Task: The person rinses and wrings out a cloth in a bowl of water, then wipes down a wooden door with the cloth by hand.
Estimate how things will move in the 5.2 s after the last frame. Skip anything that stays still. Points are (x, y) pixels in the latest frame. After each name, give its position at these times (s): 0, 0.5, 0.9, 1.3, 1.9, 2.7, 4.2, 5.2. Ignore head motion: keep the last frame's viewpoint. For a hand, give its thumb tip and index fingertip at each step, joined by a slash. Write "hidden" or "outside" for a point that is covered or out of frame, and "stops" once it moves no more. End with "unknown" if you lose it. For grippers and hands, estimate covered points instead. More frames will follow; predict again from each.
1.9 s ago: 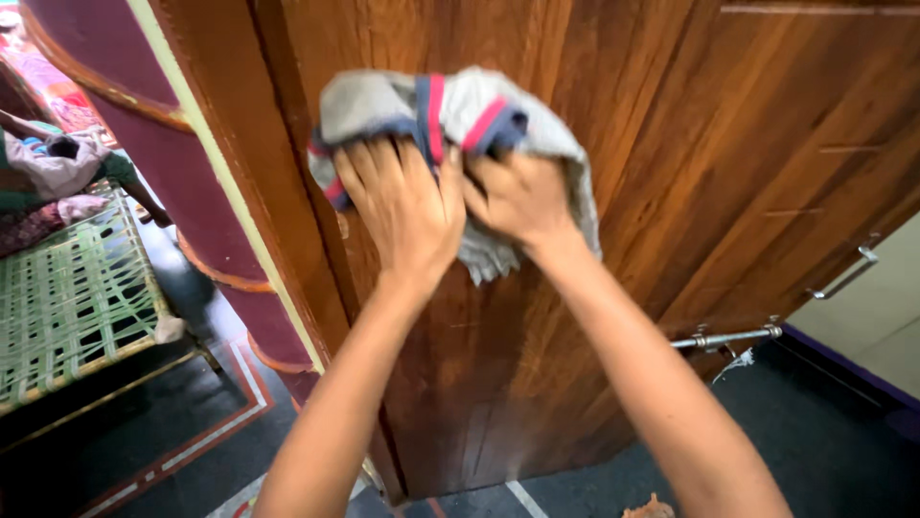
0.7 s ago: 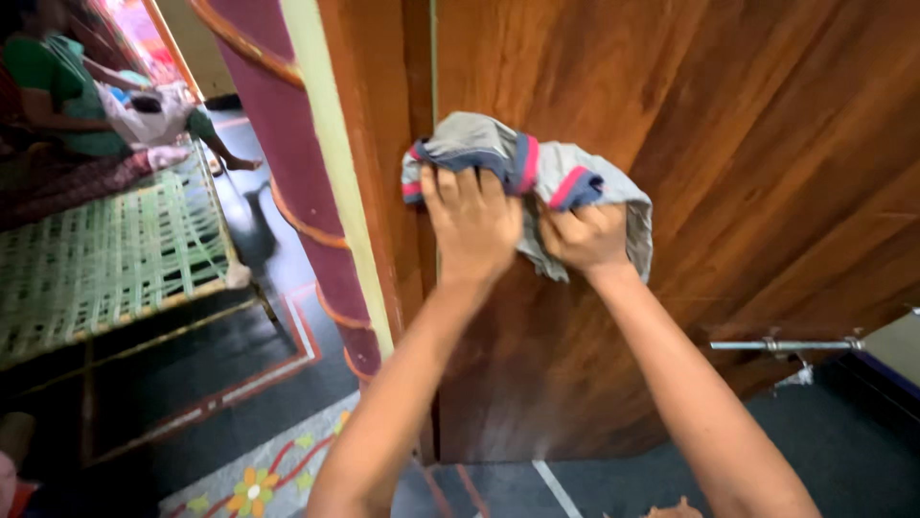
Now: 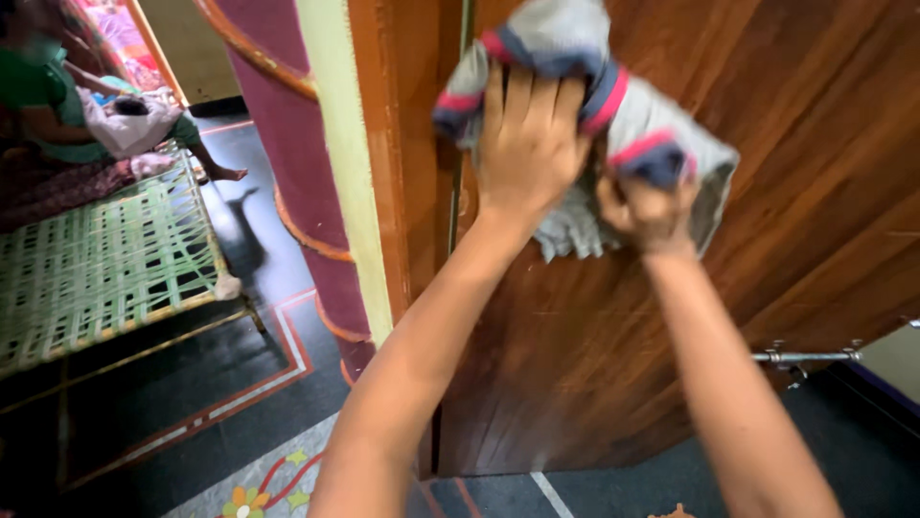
grey cloth with pink and navy trim: (589, 129) (591, 38) (588, 49) (602, 6) (578, 119) (722, 54) (762, 122) (785, 174)
left hand: (587, 122)/(572, 71) outside (603, 38)/outside outside (586, 110)/(565, 73) (738, 10)/outside (829, 103)/(857, 40) (835, 167)/(864, 115)
right hand: (603, 176)/(605, 160) (613, 30)/outside (606, 68)/(632, 18) (622, 0)/outside (595, 121)/(615, 86) (748, 46)/outside (780, 138)/(844, 81) (789, 191)/(841, 151)

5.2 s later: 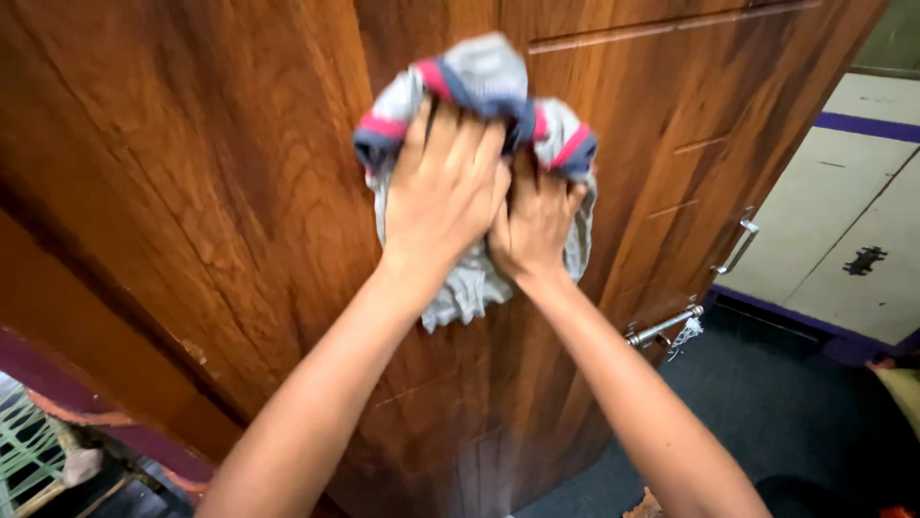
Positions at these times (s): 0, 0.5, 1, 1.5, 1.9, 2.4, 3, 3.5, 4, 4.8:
grey cloth with pink and navy trim: (477, 173) (489, 106) (497, 148) (496, 151) (511, 153) (546, 113) (566, 150) (624, 55) (617, 116) (703, 27)
left hand: (497, 160)/(493, 116) (531, 91)/(490, 23) (561, 168)/(498, 101) (519, 159)/(515, 111) (527, 165)/(522, 116) (555, 101)/(551, 62) (577, 141)/(559, 108) (644, 15)/outside (632, 103)/(631, 61) (719, 13)/outside
right hand: (495, 182)/(517, 141) (493, 103)/(528, 48) (497, 139)/(533, 90) (515, 166)/(549, 113) (523, 149)/(545, 103) (555, 141)/(577, 73) (572, 169)/(578, 120) (627, 86)/(648, 5) (618, 146)/(633, 92) (685, 61)/outside

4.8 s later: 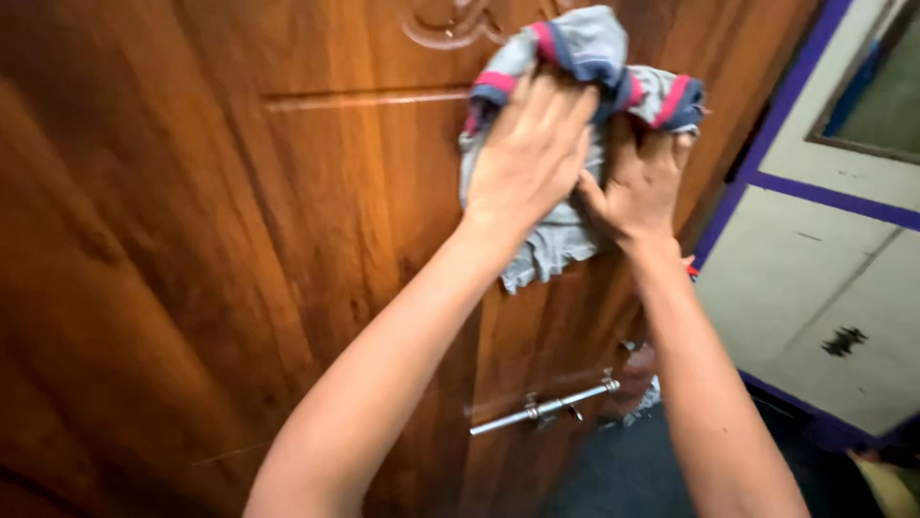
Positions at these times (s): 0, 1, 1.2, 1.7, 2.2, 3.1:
grey cloth with pink and navy trim: (578, 141) outside outside outside outside outside
right hand: (571, 169)/(617, 112) outside outside outside outside outside

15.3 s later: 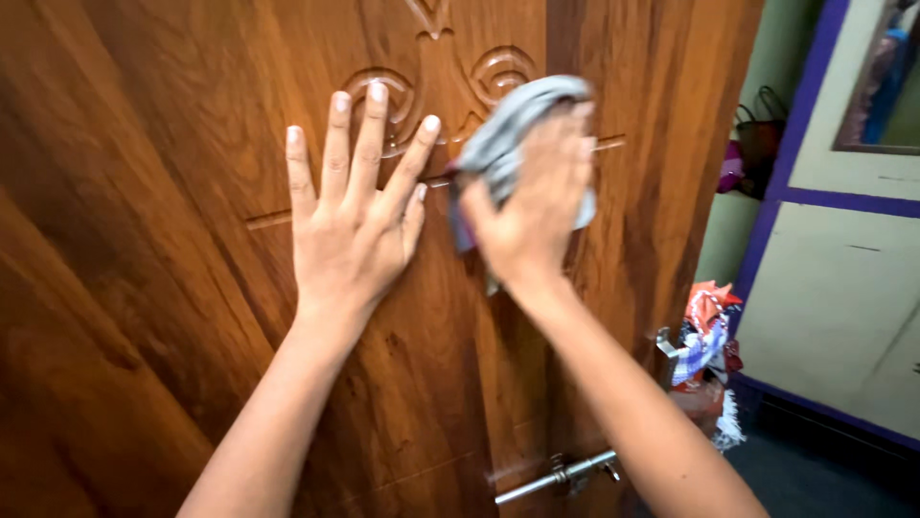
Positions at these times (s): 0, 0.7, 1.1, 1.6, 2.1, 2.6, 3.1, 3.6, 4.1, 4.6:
grey cloth with pink and navy trim: (520, 155) (547, 147) (636, 104) (633, 222) (679, 152) (692, 219) (654, 207) (613, 196) (625, 240) (589, 258)
left hand: (416, 189)/(431, 117) (433, 194)/(450, 123) (440, 196)/(458, 127) (501, 244)/(509, 181) (574, 303)/(590, 248) (571, 295)/(589, 240) (580, 288)/(602, 237) (599, 308)/(631, 270) (632, 319)/(632, 275) (586, 303)/(589, 254)
right hand: (483, 169)/(569, 111) (513, 166)/(594, 110) (600, 116)/(685, 49) (587, 226)/(672, 175) (640, 168)/(731, 123) (685, 203)/(703, 197) (622, 224)/(689, 179) (578, 221)/(642, 171) (596, 260)/(621, 221) (549, 279)/(579, 233)

